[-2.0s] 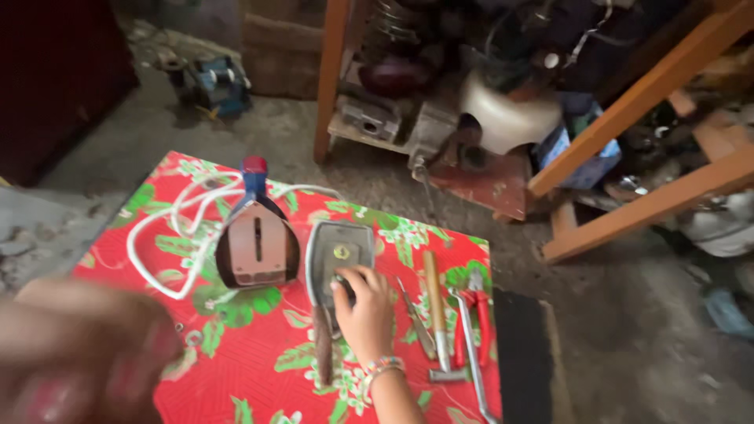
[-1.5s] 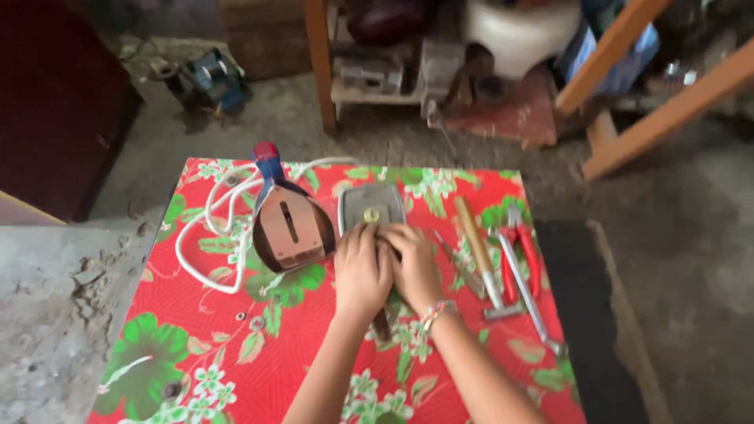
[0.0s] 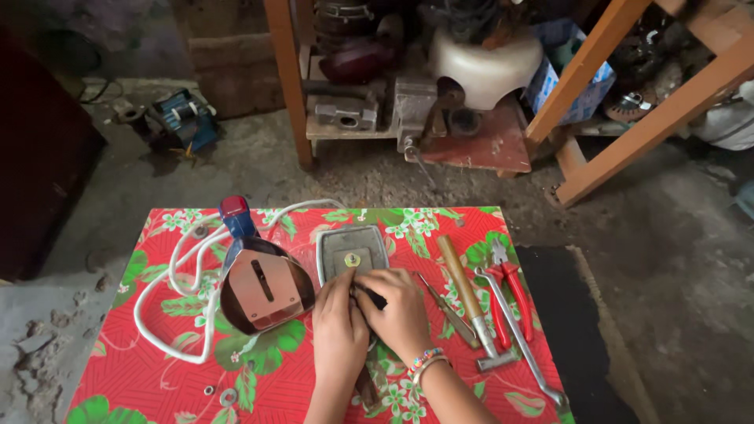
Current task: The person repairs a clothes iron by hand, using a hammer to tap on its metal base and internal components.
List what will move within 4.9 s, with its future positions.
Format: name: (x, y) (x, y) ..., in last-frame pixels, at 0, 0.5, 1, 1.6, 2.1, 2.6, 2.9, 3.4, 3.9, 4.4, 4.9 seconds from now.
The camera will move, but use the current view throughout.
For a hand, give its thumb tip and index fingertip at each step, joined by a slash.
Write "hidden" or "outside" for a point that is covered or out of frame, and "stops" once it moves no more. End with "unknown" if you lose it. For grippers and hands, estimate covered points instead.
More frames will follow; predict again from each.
grey metal iron soleplate: (355, 283) (356, 286) (354, 287) (354, 283) (354, 287) (353, 289) (353, 291) (354, 287) (370, 266) (369, 254) (368, 243)
rusty brown metal bar: (366, 386) (366, 386) (366, 386) (366, 386) (366, 386) (366, 386) (366, 386) (366, 386) (378, 365) (384, 353) (378, 336)
left hand: (350, 305)/(349, 275) (351, 310)/(349, 277) (349, 312)/(349, 281) (350, 307)/(348, 277) (349, 308)/(346, 282) (350, 311)/(345, 281) (350, 312)/(346, 282) (351, 310)/(343, 280) (376, 289)/(365, 258) (379, 267)/(368, 244) (374, 257)/(365, 233)
right hand: (361, 293)/(362, 278) (361, 294)/(364, 284) (359, 297)/(363, 283) (357, 292)/(362, 276) (354, 295)/(355, 285) (351, 297)/(369, 291) (363, 299)/(361, 288) (361, 299)/(361, 282) (370, 266)/(380, 264) (372, 257)/(374, 243) (373, 246)/(374, 235)

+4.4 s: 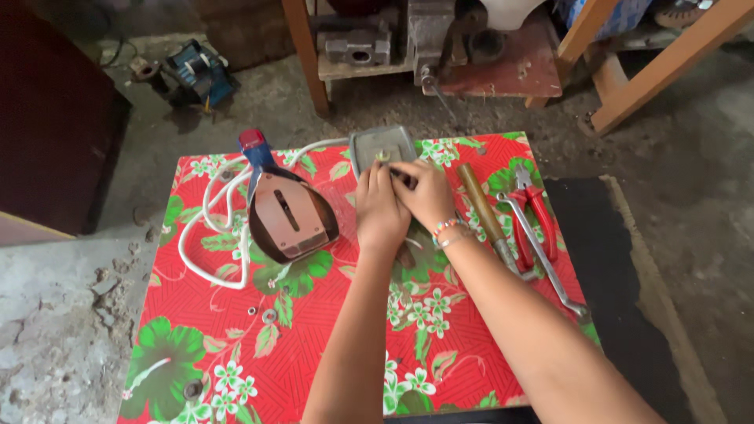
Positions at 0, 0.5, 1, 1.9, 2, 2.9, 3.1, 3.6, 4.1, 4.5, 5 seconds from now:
right hand: (391, 179)/(391, 165) (391, 168)/(392, 158) (402, 185)/(399, 170) (393, 178)/(388, 164) (394, 175)/(389, 165) (394, 179)/(392, 168) (393, 177)/(397, 170) (393, 185)/(403, 179) (394, 180)/(398, 171) (397, 181)/(398, 172) (408, 174)/(408, 176)

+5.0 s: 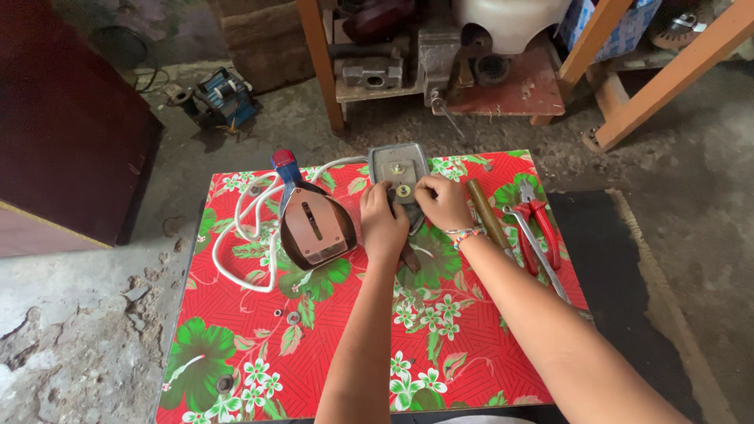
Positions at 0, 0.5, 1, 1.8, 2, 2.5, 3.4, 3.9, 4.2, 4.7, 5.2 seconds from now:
small brass nut: (403, 190) (403, 191) (403, 195) hidden hidden hidden (402, 208) (400, 205) (402, 206) (402, 206) hidden
left hand: (394, 204)/(388, 184) (394, 205)/(388, 185) (399, 209)/(389, 188) (397, 213)/(390, 191) (398, 215)/(389, 193) (396, 215)/(388, 192) (396, 215)/(387, 191) (394, 212)/(386, 187) (394, 213)/(386, 188) (395, 215)/(386, 190) (405, 229)/(407, 201)
right hand: (416, 187)/(416, 188) (417, 198)/(411, 184) (411, 197)/(407, 189) (401, 202)/(413, 194) (401, 203)/(412, 195) (408, 209)/(409, 201) (403, 210)/(403, 196) (403, 204)/(404, 196) (405, 206)/(408, 200) (406, 208)/(407, 199) (412, 200)/(408, 188)

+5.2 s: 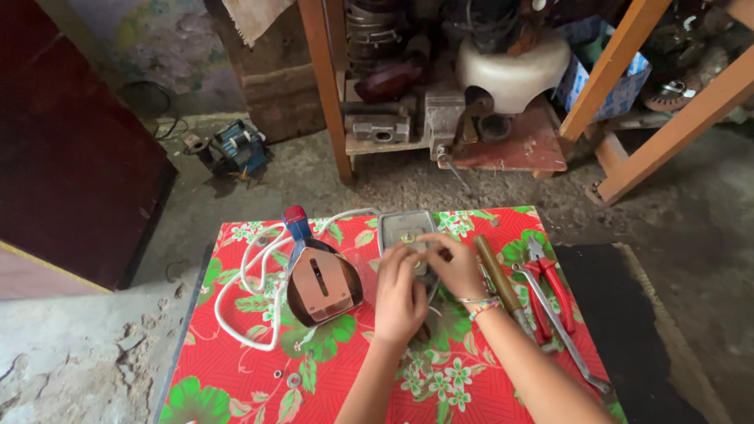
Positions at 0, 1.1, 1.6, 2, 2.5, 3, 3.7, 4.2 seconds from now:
grey metal iron soleplate: (411, 257) (429, 314) stops
chrome iron body with blue handle and cord: (319, 274) (332, 275) (339, 262) (408, 260) (425, 278) (432, 293) (423, 296) (427, 299)
rusty brown metal bar: (422, 330) (422, 330) (422, 330) (422, 330) (400, 365) (392, 380) stops
left hand: (415, 284)/(418, 256) (332, 246)/(332, 238) (344, 223)/(325, 222) (407, 222)/(392, 220) (428, 242)/(419, 232) (443, 271)/(444, 264) (433, 277)/(437, 252) (422, 285)/(428, 253)
right hand: (422, 252)/(418, 240) (428, 301)/(425, 298) (432, 298)/(429, 295) (430, 305)/(425, 301) (386, 400)/(388, 373) outside/(404, 402) (433, 340)/(410, 333) (459, 330)/(426, 316)

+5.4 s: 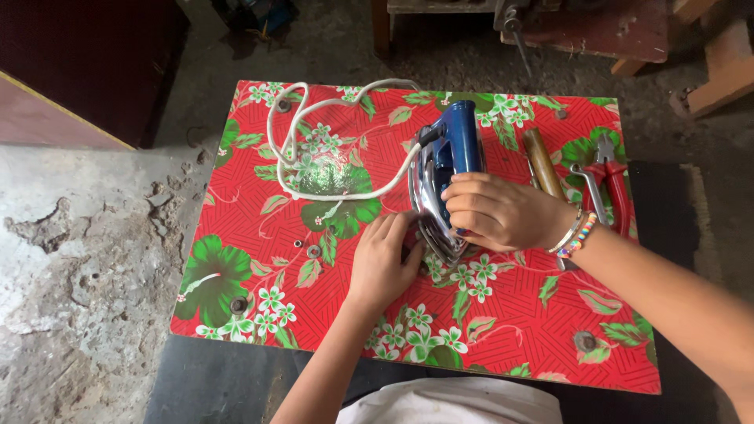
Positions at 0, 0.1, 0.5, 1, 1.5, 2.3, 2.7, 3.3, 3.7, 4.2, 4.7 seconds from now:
grey metal iron soleplate: (438, 230) (437, 231) (440, 231) (440, 233) (440, 234) (439, 233) (437, 238) (435, 244) (435, 245) (442, 243) (443, 246)
left hand: (421, 245)/(415, 217) (419, 244)/(412, 213) (418, 243)/(411, 207) (416, 241)/(409, 206) (416, 240)/(408, 206) (415, 240)/(409, 205) (416, 237)/(411, 208) (416, 238)/(411, 208) (418, 241)/(410, 204) (454, 287)/(411, 188) (453, 295)/(403, 185)
right hand: (459, 236)/(453, 218) (461, 237)/(453, 219) (452, 234)/(444, 214) (462, 232)/(445, 221) (460, 228)/(447, 224) (456, 217)/(444, 212) (456, 227)/(446, 226) (457, 235)/(446, 235) (456, 240)/(443, 240) (496, 217)/(446, 183) (478, 172)/(449, 155)

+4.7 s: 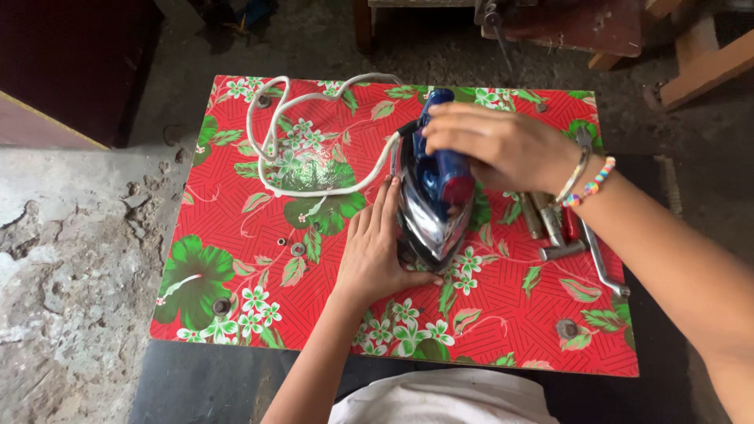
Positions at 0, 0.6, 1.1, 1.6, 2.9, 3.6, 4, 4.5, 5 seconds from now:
grey metal iron soleplate: (429, 236) (429, 214) (430, 213) (432, 209) (432, 212) (432, 213) (434, 240) (426, 237) (426, 237)
chrome iron body with blue handle and cord: (439, 177) (446, 119) (445, 109) (440, 104) (440, 96) (439, 111) (436, 176) (434, 189) (435, 189)
left hand: (440, 286)/(388, 178) (439, 287)/(377, 178) (437, 282)/(410, 195) (438, 279)/(410, 195) (435, 274)/(407, 197) (436, 276)/(409, 198) (432, 272)/(401, 209) (402, 246)/(373, 189) (404, 239)/(369, 186)
right hand: (461, 164)/(433, 147) (460, 100)/(443, 80) (470, 95)/(440, 59) (463, 92)/(434, 57) (440, 77)/(430, 43) (456, 97)/(431, 59) (445, 141)/(429, 119) (463, 183)/(436, 177) (464, 192)/(433, 194)

